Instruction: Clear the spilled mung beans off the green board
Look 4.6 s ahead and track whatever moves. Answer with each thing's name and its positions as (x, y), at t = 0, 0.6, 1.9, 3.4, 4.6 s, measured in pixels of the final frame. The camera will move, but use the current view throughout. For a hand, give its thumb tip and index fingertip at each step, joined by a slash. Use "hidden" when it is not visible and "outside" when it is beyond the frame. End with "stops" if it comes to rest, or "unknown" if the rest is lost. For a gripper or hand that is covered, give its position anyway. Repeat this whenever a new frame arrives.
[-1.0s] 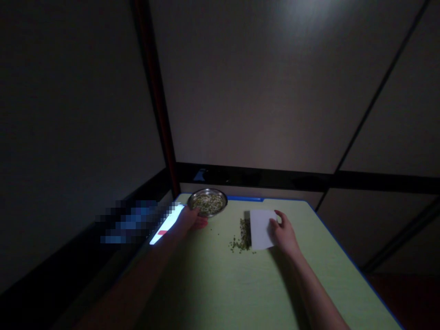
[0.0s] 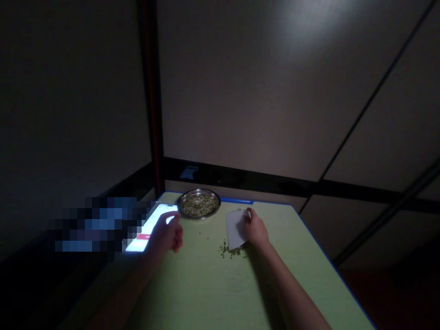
white paper card: (236, 229) hidden (243, 215) (252, 235) (249, 239)
spilled mung beans: (232, 251) hidden (247, 249) (248, 257) (237, 251)
left hand: (180, 214)/(178, 213) (182, 214)/(180, 213) (181, 219)/(179, 225) (184, 220)/(180, 229) (184, 220)/(181, 228)

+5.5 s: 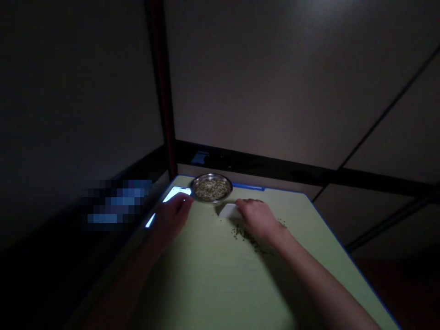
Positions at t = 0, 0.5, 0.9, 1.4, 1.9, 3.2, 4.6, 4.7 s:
white paper card: (230, 212) (226, 221) (253, 248) (296, 248) (281, 252) (278, 258) (240, 250) (236, 252)
spilled mung beans: (249, 237) (252, 243) (249, 254) (255, 257) (254, 260) (253, 261) (265, 278) (264, 220)
right hand: (246, 214)/(239, 211) (242, 220)/(237, 220) (274, 246)/(267, 252) (310, 247)/(303, 239) (296, 249)/(289, 245) (296, 255)/(290, 253) (259, 248)/(251, 245) (254, 249)/(246, 247)

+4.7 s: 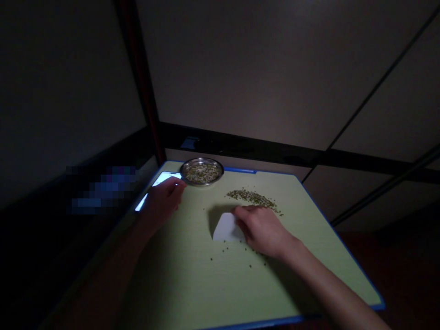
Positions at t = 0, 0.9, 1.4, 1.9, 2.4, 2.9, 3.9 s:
white paper card: (227, 229) (200, 265) (226, 288) (261, 293) (274, 230) (253, 256) (255, 286)
spilled mung beans: (253, 197) (253, 197) (253, 197) (253, 197) (254, 244) (262, 282) (260, 317)
left hand: (185, 185)/(184, 194) (149, 181)/(153, 186) (149, 246)/(152, 249) (152, 249)/(155, 256) (153, 251)/(152, 256) (154, 250)/(155, 251) (153, 250)/(155, 254)
right hand: (244, 225)/(237, 224) (224, 252)/(200, 266) (236, 305)/(229, 309) (275, 314)/(255, 311) (286, 226)/(276, 215) (258, 245)/(244, 238) (251, 270)/(238, 267)

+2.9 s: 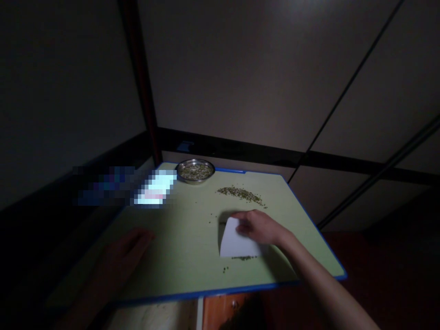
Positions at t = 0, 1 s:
white paper card: (236, 240) (237, 264)
spilled mung beans: (242, 258) (239, 285)
right hand: (241, 230)/(230, 226) (234, 251)/(224, 249)

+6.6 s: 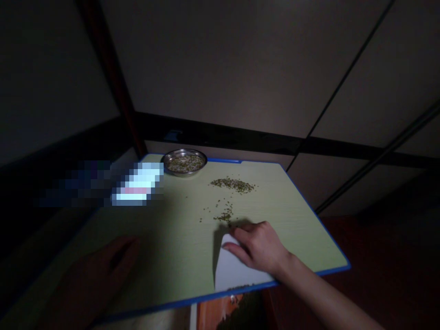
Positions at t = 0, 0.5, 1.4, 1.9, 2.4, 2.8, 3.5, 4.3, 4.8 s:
white paper card: (236, 268) (240, 275) (244, 235) (247, 224) (246, 250) (236, 242) (237, 235) (218, 238) (203, 236)
spilled mung beans: (225, 215) (225, 215) (226, 218) (223, 216) (227, 218) (223, 216) (223, 214) (213, 209) (228, 186)
right hand: (226, 249)/(235, 242) (236, 248)/(245, 247) (243, 213)/(250, 218) (247, 204)/(254, 208) (248, 229)/(256, 235) (236, 223)/(246, 228) (237, 217)/(245, 222) (216, 220)/(228, 223) (198, 222)/(215, 221)

